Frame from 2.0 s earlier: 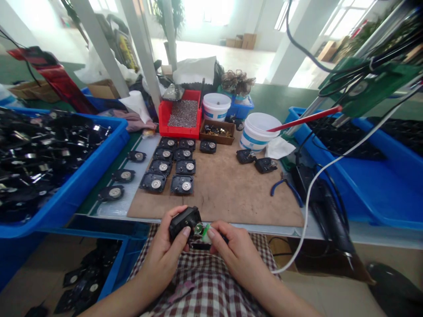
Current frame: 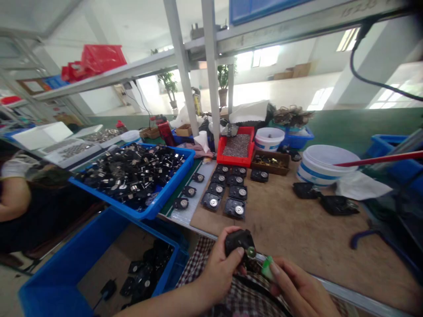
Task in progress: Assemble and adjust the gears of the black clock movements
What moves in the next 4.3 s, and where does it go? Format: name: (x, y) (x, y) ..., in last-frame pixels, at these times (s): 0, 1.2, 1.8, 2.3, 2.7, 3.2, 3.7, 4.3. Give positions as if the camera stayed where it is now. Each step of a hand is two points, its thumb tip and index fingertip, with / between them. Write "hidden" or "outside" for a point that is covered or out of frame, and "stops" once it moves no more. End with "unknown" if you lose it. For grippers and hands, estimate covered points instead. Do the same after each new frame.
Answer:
black clock movement housing with gears: (238, 246) (241, 247) (241, 245) (240, 245) (241, 245) (240, 246) (237, 266) (233, 273)
green-tipped connector with white cable: (268, 269) (262, 267) (262, 263) (261, 263) (262, 264) (273, 261) (283, 231) (283, 231)
black cover plate with metal motor: (245, 247) (245, 250) (243, 248) (242, 248) (245, 249) (243, 248) (241, 266) (236, 273)
left hand: (245, 250)/(240, 233) (248, 249)/(243, 234) (248, 246)/(241, 232) (248, 247)/(240, 232) (249, 246)/(243, 233) (244, 243)/(241, 232) (235, 242)/(246, 249) (235, 251)/(244, 263)
right hand: (269, 265)/(265, 279) (266, 260)/(265, 279) (267, 258)/(266, 275) (266, 258)/(265, 274) (266, 258)/(265, 276) (277, 260)/(260, 251) (246, 278)/(247, 261) (238, 278)/(241, 283)

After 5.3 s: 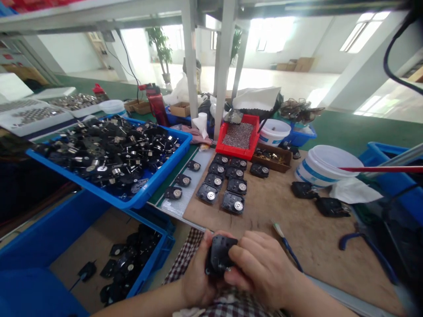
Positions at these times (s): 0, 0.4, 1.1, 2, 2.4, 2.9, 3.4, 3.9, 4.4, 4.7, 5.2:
black clock movement housing with gears: (219, 257) (197, 237) (175, 226) (202, 246) (220, 264) (236, 278) (247, 272) (251, 283) (258, 253) (254, 268) (256, 279)
black cover plate with metal motor: (223, 254) (221, 202) (193, 176) (194, 173) stops
black cover plate with metal motor: (174, 193) (174, 193) (174, 193) (209, 249) (226, 266) (240, 280) (251, 275) (253, 287) (258, 257) (258, 262) (258, 269)
left hand: (210, 229)/(230, 242) (196, 223)/(205, 223) (167, 212)/(183, 213) (193, 218)/(210, 231) (213, 230)/(227, 246) (231, 243)/(244, 258) (254, 284)/(249, 258) (250, 302)/(260, 264) (250, 260)/(253, 240) (250, 274)/(253, 260) (250, 283)/(259, 271)
right hand: (231, 269)/(233, 263) (220, 183)/(223, 203) (182, 180)/(187, 176) (215, 260)/(212, 251) (233, 282)/(230, 273) (242, 293)/(242, 286) (267, 275)/(260, 252) (269, 291)/(264, 286) (285, 255)/(267, 248) unknown

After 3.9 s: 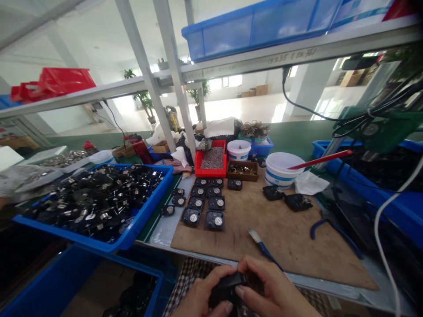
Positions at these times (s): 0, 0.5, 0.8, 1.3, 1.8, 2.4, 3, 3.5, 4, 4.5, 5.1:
black clock movement housing with gears: (228, 291) (232, 260) (232, 277) (235, 288) (232, 276) (225, 280) (224, 274) (224, 275) (229, 278) (231, 283) (226, 277)
green-tipped connector with white cable: (256, 238) (256, 238) (256, 238) (256, 238) (256, 238) (256, 239) (252, 287) (251, 289) (260, 273) (258, 279) (259, 295)
black cover plate with metal motor: (231, 295) (234, 264) (234, 269) (233, 275) (233, 283) (228, 279) (228, 273) (228, 274) (234, 280) (236, 285) (230, 276)
left hand: (230, 311)/(237, 270) (223, 268)/(231, 251) (226, 282)/(233, 270) (230, 292)/(238, 280) (223, 281)/(233, 266) (226, 281)/(228, 264) (227, 273)/(227, 258) (227, 274)/(226, 258) (232, 279)/(230, 259) (234, 284)/(236, 265) (229, 273)/(227, 259)
right hand: (240, 292)/(239, 290) (247, 254)/(240, 253) unknown

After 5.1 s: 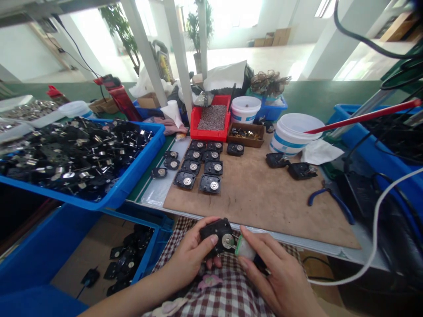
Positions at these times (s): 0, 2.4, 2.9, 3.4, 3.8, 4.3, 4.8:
black clock movement housing with gears: (217, 237) hidden (182, 240) (150, 231) (135, 226) (133, 226) (128, 222)
green-tipped connector with white cable: (245, 248) (245, 212) stops
black cover plate with metal motor: (221, 237) hidden (191, 236) (165, 228) (152, 224) (158, 185) (158, 183)

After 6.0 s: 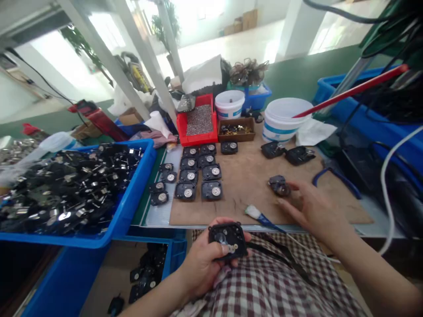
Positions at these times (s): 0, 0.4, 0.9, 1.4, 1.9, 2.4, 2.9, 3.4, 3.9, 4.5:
black clock movement housing with gears: (227, 241) (248, 251) (248, 258) (238, 252) (238, 256) (235, 257) (239, 257) (234, 253) (222, 240) (223, 242)
green-tipped connector with white cable: (254, 213) (254, 213) (254, 213) (254, 213) (254, 213) (254, 213) (254, 213) (250, 212) (257, 239) (250, 245)
black cover plate with metal motor: (279, 186) (291, 187) (291, 187) (279, 183) (245, 260) (237, 258) (245, 261) (238, 254) (225, 238) (227, 240)
left hand: (231, 250)/(232, 224) (236, 235)/(246, 229) (228, 231)/(246, 232) (222, 234)/(235, 234) (220, 235)/(239, 234) (227, 247)/(238, 239) (247, 270)/(248, 244) (234, 257)/(235, 238) (225, 238)/(222, 223) (226, 239)/(223, 223)
right hand: (281, 200)/(283, 186) (277, 262)/(257, 261) (278, 255)/(260, 246) (275, 189)/(282, 188) (257, 269)/(245, 265) (254, 266)/(241, 263) (250, 245)/(247, 240) (251, 225)/(246, 216) (253, 246)/(245, 232) (250, 257)/(239, 241)

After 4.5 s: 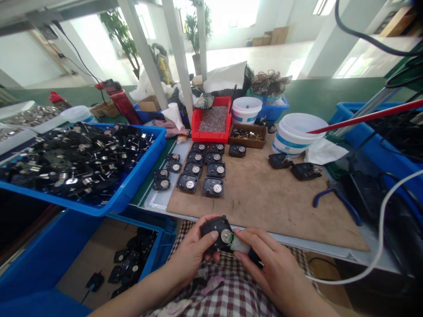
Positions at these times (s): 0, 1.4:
green-tipped connector with white cable: (241, 244) (250, 223)
right hand: (241, 251)/(233, 235) (249, 224)/(248, 209)

